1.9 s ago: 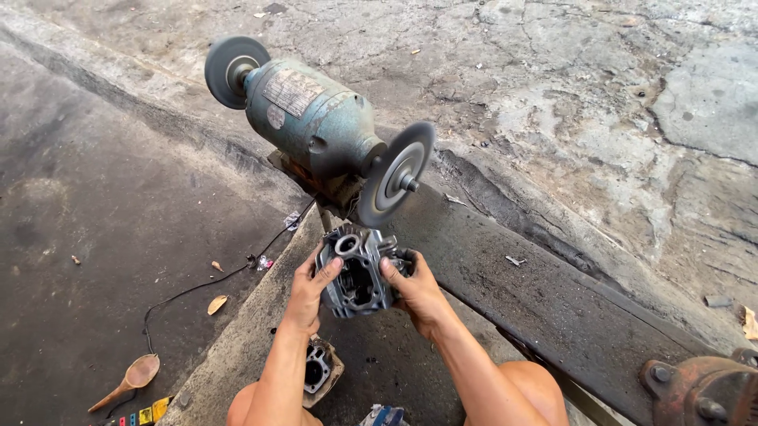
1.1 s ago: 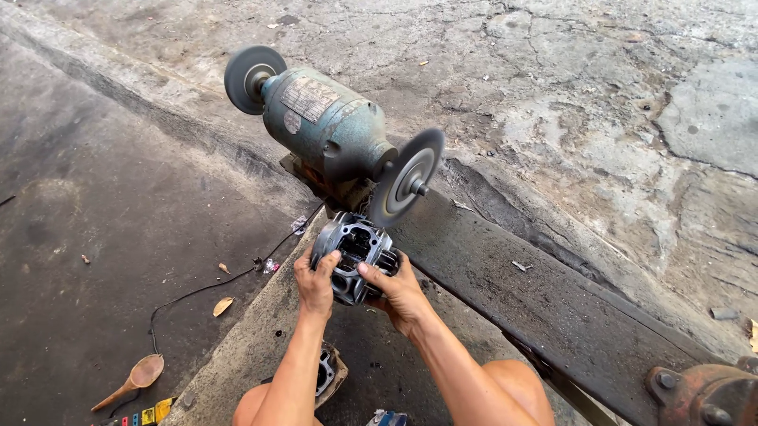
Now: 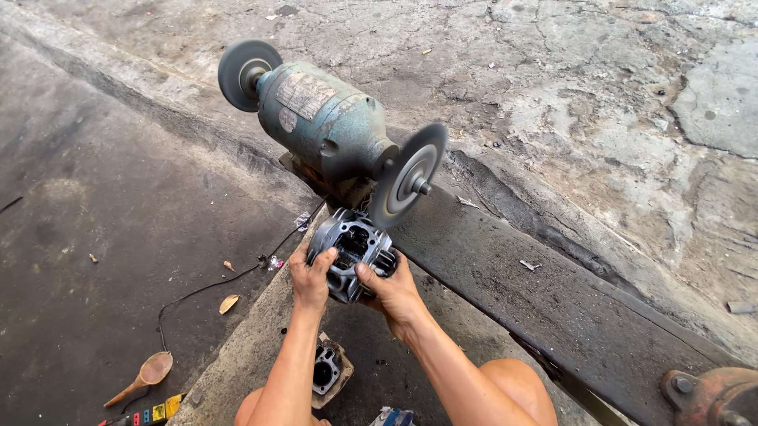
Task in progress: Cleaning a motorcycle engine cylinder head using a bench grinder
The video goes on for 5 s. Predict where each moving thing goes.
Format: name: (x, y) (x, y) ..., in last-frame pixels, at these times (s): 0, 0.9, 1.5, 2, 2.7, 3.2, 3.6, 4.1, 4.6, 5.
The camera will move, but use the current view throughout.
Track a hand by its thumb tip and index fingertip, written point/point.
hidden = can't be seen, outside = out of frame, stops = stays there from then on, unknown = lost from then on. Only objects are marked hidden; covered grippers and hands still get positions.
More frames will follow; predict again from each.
finned metal cylinder head: (352, 254) (351, 254) (353, 255) (353, 255) (368, 261) (366, 260) (351, 266) (360, 262) (348, 247) (348, 245)
left hand: (338, 248)/(334, 251) (331, 257)/(327, 245) (340, 257)/(330, 248) (338, 262)/(331, 254) (367, 270)/(334, 237) (365, 266)/(333, 235) (350, 282)/(322, 244) (355, 263)/(334, 230) (343, 247)/(328, 207) (343, 245)/(329, 208)
right hand: (354, 262)/(381, 249) (350, 272)/(382, 250) (343, 275)/(384, 243) (342, 281)/(387, 239) (361, 276)/(391, 252) (359, 272)/(394, 245) (345, 295)/(385, 252) (352, 264)/(383, 259) (349, 250)/(369, 251) (348, 249)/(367, 249)

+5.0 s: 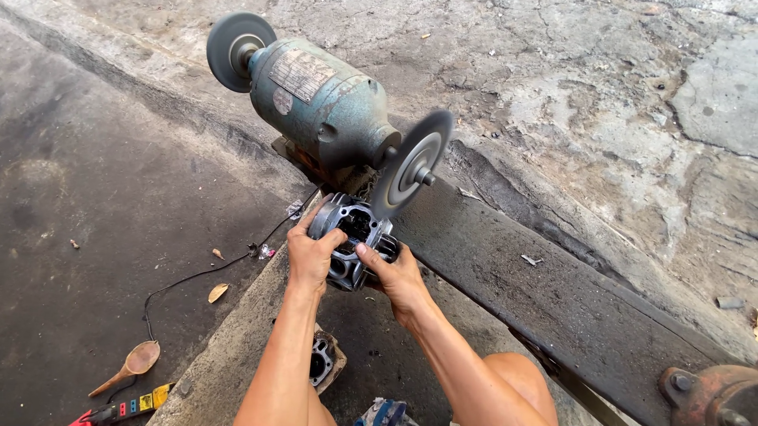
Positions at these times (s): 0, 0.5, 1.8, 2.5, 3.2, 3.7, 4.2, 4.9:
finned metal cylinder head: (353, 239) (349, 263) (375, 255) (364, 257) (362, 252) (360, 247) stops
left hand: (348, 239)/(332, 199) (340, 278)/(331, 229) (368, 267)/(347, 223) (357, 274)/(337, 227) (355, 263)/(337, 220) (350, 258)/(329, 217) (352, 260)/(336, 216) (347, 255)/(324, 212)
right hand: (355, 243)/(372, 243) (344, 304)/(388, 257) (362, 290)/(419, 243) (347, 297)/(410, 253) (353, 280)/(407, 243) (358, 271)/(406, 232) (351, 278)/(399, 235) (351, 263)/(386, 239)

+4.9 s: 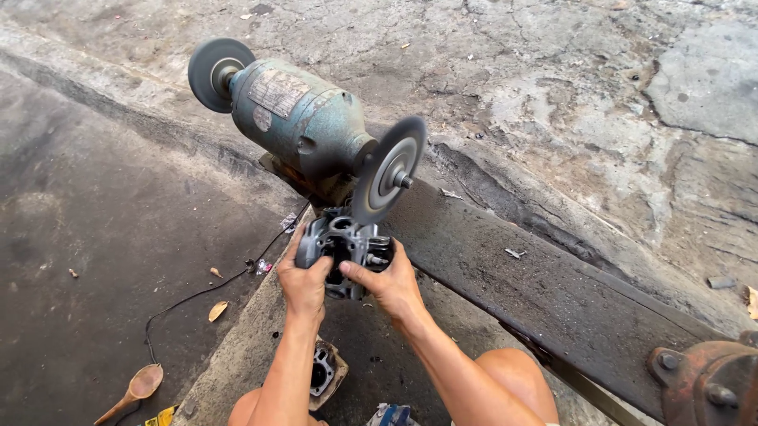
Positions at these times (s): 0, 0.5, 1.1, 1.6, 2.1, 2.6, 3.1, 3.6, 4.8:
finned metal cylinder head: (345, 252) (347, 250) (344, 282) (348, 268) (351, 261) (355, 258) (347, 269) (351, 265) (358, 261)
left hand: (331, 262)/(307, 222) (338, 260)/(315, 224) (334, 303)/(331, 263) (344, 284)/(326, 241) (345, 278)/(327, 235) (349, 273)/(330, 231) (348, 285)/(327, 241) (348, 278)/(333, 246) (351, 274)/(339, 246)
right hand: (332, 269)/(368, 244) (335, 267)/(374, 240) (337, 322)/(362, 265) (345, 287)/(380, 248) (345, 274)/(378, 245) (349, 266)/(381, 243) (344, 293)/(379, 247) (341, 301)/(383, 247) (349, 289)/(393, 236)

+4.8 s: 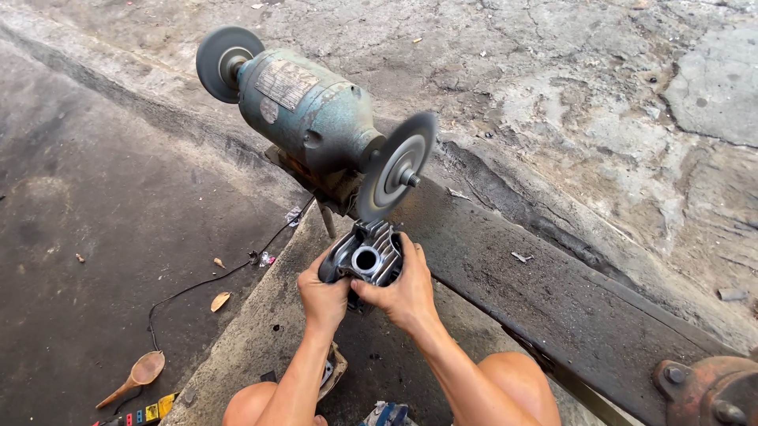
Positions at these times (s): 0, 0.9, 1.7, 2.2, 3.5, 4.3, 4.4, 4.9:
finned metal cylinder head: (361, 259) (373, 256) (370, 258) (376, 258) (359, 274) (358, 257) stops
left hand: (354, 271)/(343, 243) (363, 265)/(356, 237) (361, 270)/(354, 238) (366, 269)/(357, 236) (340, 299)/(313, 251) (345, 264)/(330, 230) (348, 254)/(326, 231) (362, 248)/(325, 230)
right hand: (351, 287)/(397, 235) (351, 275)/(398, 237) (359, 285)/(403, 242) (363, 294)/(411, 237) (355, 310)/(389, 260) (366, 269)/(377, 247) (361, 253)/(376, 250) (368, 254)/(375, 260)

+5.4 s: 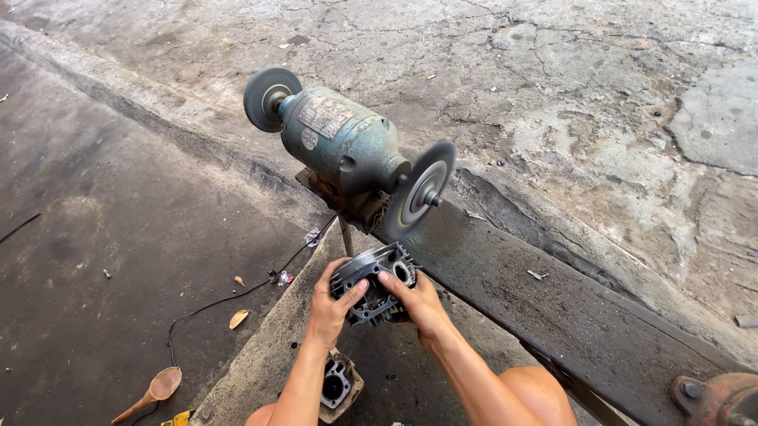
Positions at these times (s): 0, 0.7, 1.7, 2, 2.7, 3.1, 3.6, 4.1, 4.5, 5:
finned metal cylinder head: (373, 283) (384, 274) (375, 278) (379, 271) (377, 274) (382, 274) (385, 276) (390, 274) (390, 274) (379, 281)
left hand: (375, 282)/(360, 261) (349, 272)/(367, 272) (342, 270)/(363, 271) (347, 267)/(370, 266) (354, 273)/(356, 260) (372, 269)/(362, 266) (374, 275)/(364, 274) (384, 268)/(366, 273) (386, 268)/(368, 270) (362, 309)/(353, 250)
right hand: (379, 273)/(391, 279) (374, 272)/(412, 243) (372, 290)/(401, 251) (369, 260)/(407, 242) (388, 272)/(407, 258) (399, 265)/(399, 264) (404, 267)/(404, 266) (415, 262)/(406, 274) (410, 257)/(409, 274) (373, 321)/(400, 266)

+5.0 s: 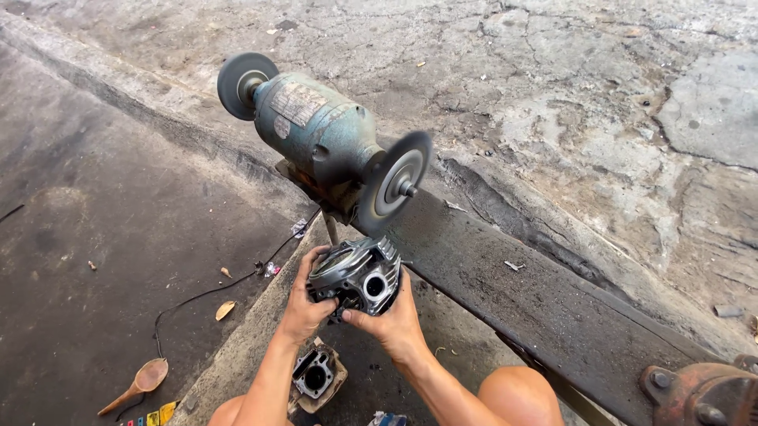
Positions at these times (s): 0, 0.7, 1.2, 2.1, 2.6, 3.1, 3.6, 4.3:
finned metal cylinder head: (355, 277) (362, 276) (375, 265) (344, 312) (348, 312) (353, 302) (335, 303) (373, 343)
left hand: (338, 306)/(330, 245) (349, 272)/(353, 266) (362, 267)/(367, 262) (357, 329)/(304, 289) (361, 340)/(280, 282) (319, 318)/(296, 252) (286, 295)/(295, 262) (325, 323)/(312, 283)
right hand: (346, 319)/(378, 262) (367, 272)/(384, 263) (379, 269)/(397, 247) (365, 345)/(367, 275) (358, 323)/(376, 277) (356, 324)/(385, 277) (350, 351)/(397, 264) (367, 343)/(384, 334)

